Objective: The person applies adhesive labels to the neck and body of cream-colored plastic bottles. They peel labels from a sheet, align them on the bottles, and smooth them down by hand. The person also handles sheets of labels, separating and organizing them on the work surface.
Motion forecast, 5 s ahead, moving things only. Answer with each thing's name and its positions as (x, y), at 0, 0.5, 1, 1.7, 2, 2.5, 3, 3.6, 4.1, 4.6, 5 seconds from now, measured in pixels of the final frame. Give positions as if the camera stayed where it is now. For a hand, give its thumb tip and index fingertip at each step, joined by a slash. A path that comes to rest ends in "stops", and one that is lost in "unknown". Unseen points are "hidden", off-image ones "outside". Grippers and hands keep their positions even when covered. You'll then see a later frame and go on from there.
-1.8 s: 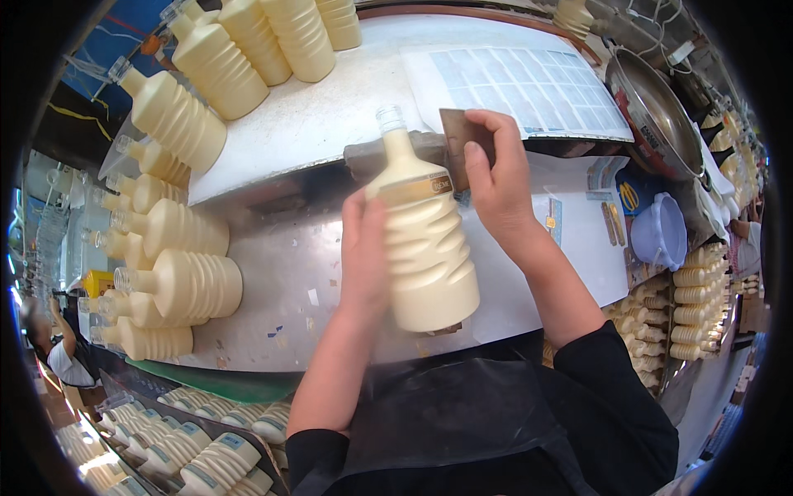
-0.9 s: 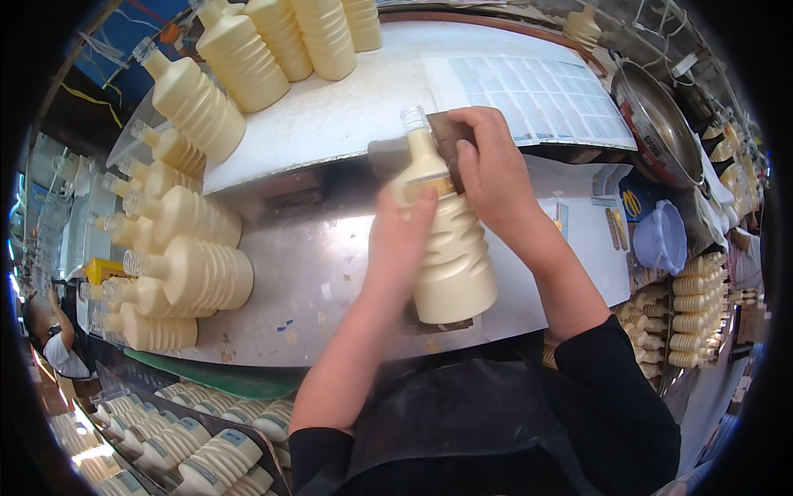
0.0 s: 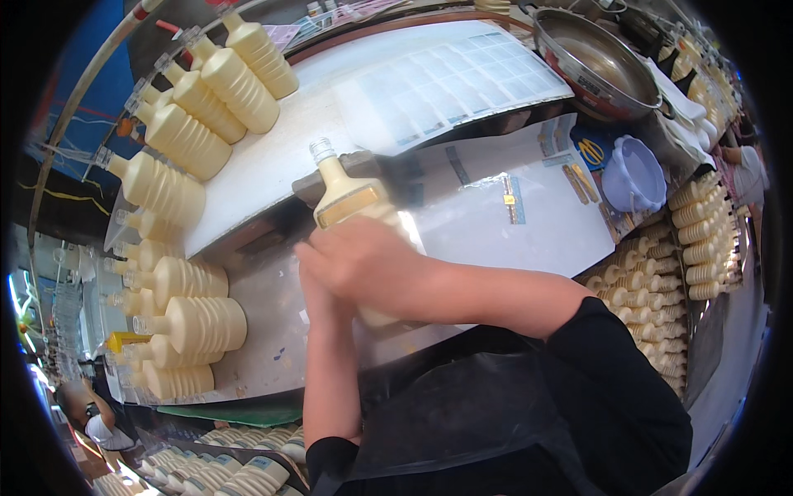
cream ribbed bottle with gold band: (357, 217) (372, 243) (364, 250) (360, 248) (363, 247) (363, 241) (369, 243) (370, 241) stops
brown scraper card: (424, 182) (470, 211) (514, 258) (536, 263) (529, 275) (514, 300) (490, 335) (455, 319) (457, 318) (437, 321) (455, 321)
blue label with gold emblem: (512, 200) (512, 192) (512, 185) (514, 198) (539, 238) (561, 248) (461, 296) (392, 302) stops
left hand: (340, 237)/(330, 222) (384, 262)/(322, 222) (371, 283)/(312, 245) (367, 284)/(316, 249) (368, 282)/(317, 248) (368, 302)/(324, 274) (383, 313)/(345, 281) (369, 296)/(343, 270) (369, 288)/(343, 270) (374, 289)/(342, 272) (363, 293)/(342, 271)
right hand: (332, 260)/(320, 252) (460, 179)/(455, 177) (500, 215)/(499, 212) (529, 223)/(518, 207) (532, 284)/(530, 250) (545, 292)/(549, 263) (472, 288)/(467, 281) (418, 274)/(421, 252) (412, 274)/(411, 255) (399, 272)/(417, 222) (411, 277)/(413, 259)

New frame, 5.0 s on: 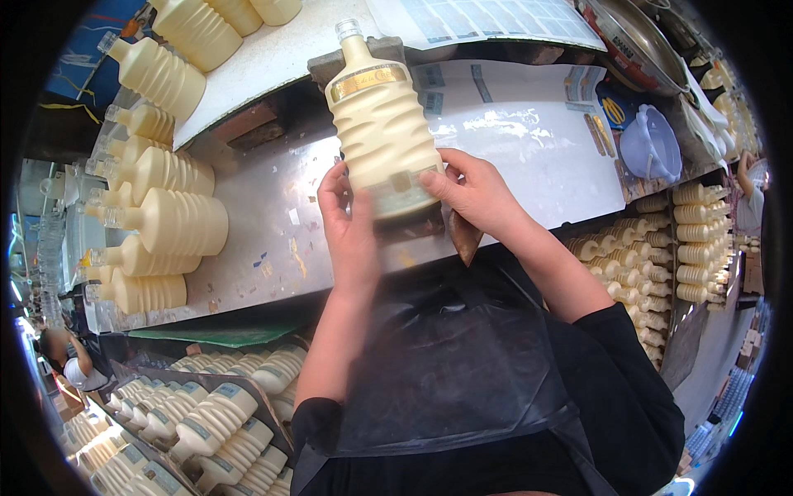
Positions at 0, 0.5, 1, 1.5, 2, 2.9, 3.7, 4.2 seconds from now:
brown scraper card: (463, 236) (467, 236) (466, 236) (467, 238) (482, 233) (480, 246) (465, 241) (464, 240)
blue label with gold emblem: (400, 188) (401, 189) (400, 189) (402, 190) (405, 190) (382, 195) (395, 192) (396, 192)
left hand: (367, 187)/(345, 164) (374, 188)/(343, 164) (375, 188)/(345, 164) (374, 189)/(346, 165) (393, 215)/(349, 175) (376, 213)/(341, 180) (358, 193)/(345, 179) (362, 193)/(345, 178)
right hand: (422, 177)/(424, 164) (421, 178)/(424, 162) (421, 181)/(424, 161) (421, 182)/(424, 163) (452, 161)/(434, 162) (448, 185)/(418, 162) (425, 179)/(417, 159) (425, 177)/(419, 158)

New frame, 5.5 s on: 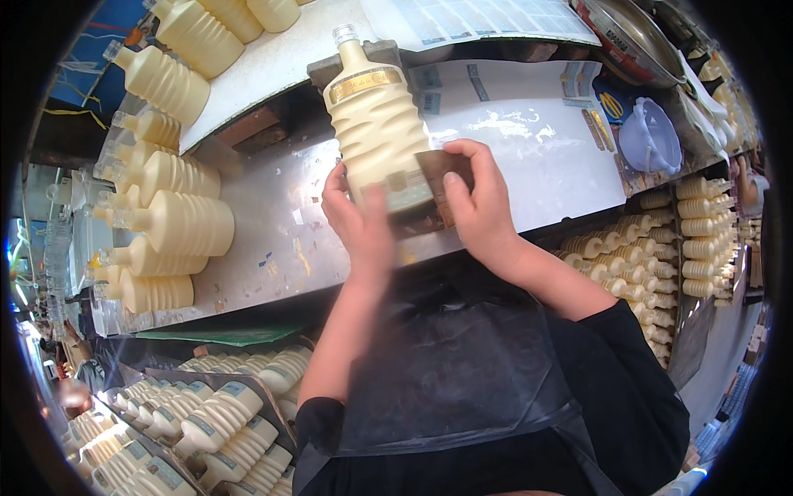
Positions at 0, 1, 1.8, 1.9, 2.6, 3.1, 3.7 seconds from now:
cream ribbed bottle with gold band: (378, 130) (384, 129) (384, 128) (384, 129) (373, 132) (376, 134) (330, 155)
brown scraper card: (442, 177) (432, 188) (436, 192) (427, 196) (417, 206) (459, 160) hidden
blue label with gold emblem: (399, 188) (417, 180) (411, 186) (410, 187) (378, 201) (396, 195) hidden
left hand: (370, 183)/(340, 166) (406, 201)/(365, 167) (415, 208)/(368, 169) (414, 209)/(368, 170) (347, 191)/(341, 173) (312, 80)/(347, 76) (287, 125)/(293, 130)
right hand: (451, 177)/(448, 149) (440, 222)/(426, 207) (442, 181)/(445, 164) (438, 185)/(441, 168) (425, 193)/(424, 173) (466, 156)/(465, 136) (357, 225)/(324, 218)

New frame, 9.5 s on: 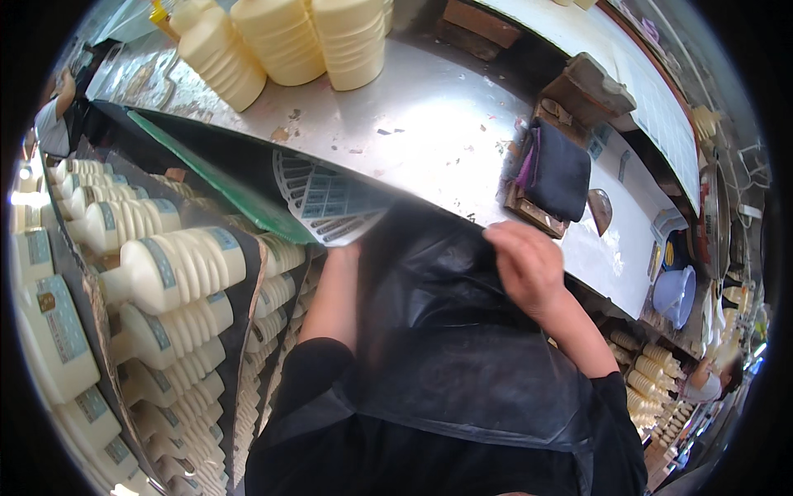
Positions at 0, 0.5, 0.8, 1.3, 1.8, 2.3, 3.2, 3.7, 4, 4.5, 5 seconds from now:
sheets of blue labels: (341, 198) (340, 200) (338, 194) (344, 188) (357, 250) (505, 151) (595, 88) (420, 219) (460, 192) (512, 173) (558, 200)
white slotted plastic basket: (322, 198) (301, 213) stops
left hand: (345, 183)/(354, 178) (365, 252)/(370, 250) (360, 222)/(364, 209) (364, 216)/(364, 216) (384, 271)/(381, 273) (381, 268)/(389, 264) (277, 356)/(389, 121) (339, 217)/(355, 181) (395, 283)/(400, 229) (428, 228)/(448, 205) (478, 218)/(471, 217)
right hand: (503, 247)/(492, 232) (413, 270)/(398, 253) (421, 268)/(407, 253) (434, 266)/(422, 250) (425, 260)/(403, 248) (605, 211)/(605, 206) (690, 270)/(699, 255) (528, 315)/(510, 309) (597, 221)/(551, 193) (582, 225)/(574, 205) (601, 246)/(599, 231)

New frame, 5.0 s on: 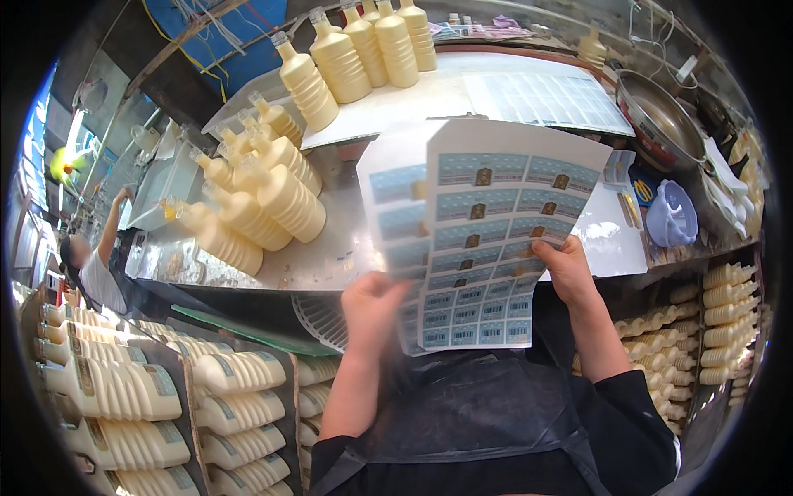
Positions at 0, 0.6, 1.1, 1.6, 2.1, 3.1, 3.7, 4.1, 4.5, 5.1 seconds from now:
sheets of blue labels: (483, 236) (463, 237) (449, 227) (426, 236) (445, 227) (451, 224) (512, 206) (495, 217) (479, 214) (502, 223)
white slotted plastic basket: (322, 317) (322, 317) (322, 317) (322, 317) (322, 317) (322, 317) (334, 318) (340, 314) hidden hidden
left hand: (407, 285)/(401, 287) (407, 290)/(394, 270) (397, 311)/(394, 270) (380, 305)/(371, 275) (390, 299)/(388, 278) (399, 333)/(399, 313) (378, 345)/(369, 333) (366, 337)/(367, 340) unknown
right hand: (532, 244)/(525, 233) (520, 246)/(516, 230) (505, 245)/(498, 226) (489, 260)/(479, 240) (504, 241)/(495, 233) (526, 225)/(519, 204) (581, 208)/(568, 183) (564, 221)/(556, 195) (521, 244)/(508, 226) (530, 250)/(516, 230)

